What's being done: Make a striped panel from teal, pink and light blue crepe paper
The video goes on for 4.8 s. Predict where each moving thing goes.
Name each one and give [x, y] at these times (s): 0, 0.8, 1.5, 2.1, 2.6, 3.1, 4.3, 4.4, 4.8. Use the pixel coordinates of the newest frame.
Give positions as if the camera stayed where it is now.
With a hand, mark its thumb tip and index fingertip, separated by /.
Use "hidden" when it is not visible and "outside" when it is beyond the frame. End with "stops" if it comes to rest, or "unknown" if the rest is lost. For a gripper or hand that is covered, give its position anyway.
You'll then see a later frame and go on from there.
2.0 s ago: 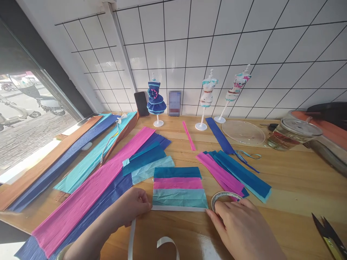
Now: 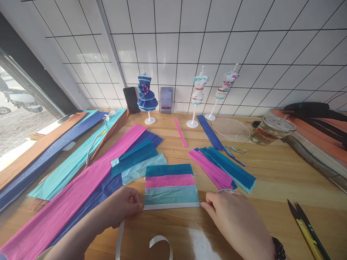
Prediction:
roll of double-sided tape: [226, 192] hidden hidden [227, 190] [230, 204] stops
white tape backing strip: [151, 207] [144, 209] [145, 210] [145, 209] [144, 209] [144, 209] [124, 222] [123, 227] [166, 239]
left hand: [142, 208]/[136, 209] [137, 210]/[127, 212] [200, 251]/[190, 206] [201, 241]/[189, 205] [195, 232]/[190, 205] [155, 231]/[157, 208] [107, 216]/[120, 198] [112, 221]/[124, 205] unknown
right hand: [207, 200]/[215, 216] [207, 203]/[211, 203] [203, 203]/[207, 199] [212, 204]/[206, 188] [203, 237]/[189, 214] [208, 235]/[189, 212] [198, 231]/[185, 214] [197, 231]/[185, 214] [171, 242]/[169, 239]

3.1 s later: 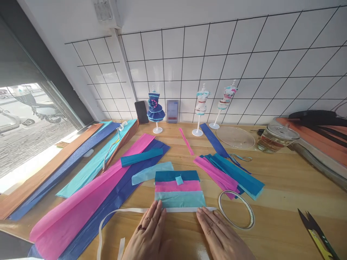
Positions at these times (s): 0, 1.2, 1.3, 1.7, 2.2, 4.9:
white tape backing strip: [142, 210] [141, 215] [141, 218] [176, 236] [208, 224] [264, 252]
dark teal crepe paper strip: [241, 176] [241, 176] [241, 176] [241, 176] [241, 176] [228, 165]
left hand: [165, 232]/[166, 210] [125, 211]/[135, 197] [130, 215]/[139, 203] unknown
right hand: [215, 238]/[196, 214] [205, 234]/[193, 217] [204, 234]/[192, 217] [180, 240]/[178, 239] [213, 225]/[205, 218] [245, 177]/[242, 185]

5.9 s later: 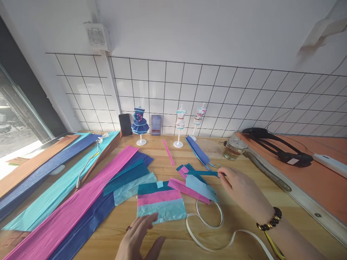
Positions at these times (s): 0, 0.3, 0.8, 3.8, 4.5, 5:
dark teal crepe paper strip: [206, 173] [208, 178] [227, 184] [159, 250] [161, 237] [161, 238]
left hand: [163, 228]/[159, 207] [188, 184]/[182, 167] [189, 174]/[192, 168] [142, 248]/[144, 223] [139, 248]/[135, 223] [138, 249]/[136, 256]
right hand: [222, 175]/[220, 179] [227, 181]/[224, 184] [248, 186]/[245, 189] [183, 240]/[177, 228] [188, 230]/[184, 222] [189, 232]/[189, 239]

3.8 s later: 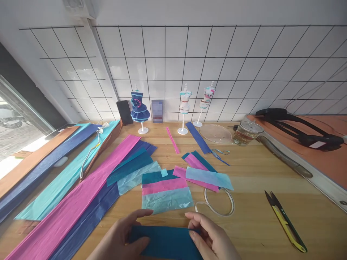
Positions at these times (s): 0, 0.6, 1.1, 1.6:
dark teal crepe paper strip: [165, 242] [168, 230] [167, 231] [169, 223]
left hand: [148, 238]/[149, 213] [144, 239]/[140, 213] [143, 239]/[142, 245] unknown
right hand: [191, 231]/[184, 217] [195, 220]/[191, 212] [197, 222]/[197, 229] [197, 211]/[194, 212]

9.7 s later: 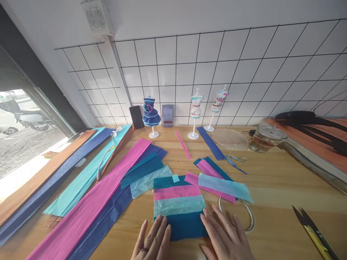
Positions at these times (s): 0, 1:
left hand: [170, 251]/[171, 226] [170, 246]/[164, 208]
right hand: [205, 237]/[199, 217] [189, 229]/[188, 204]

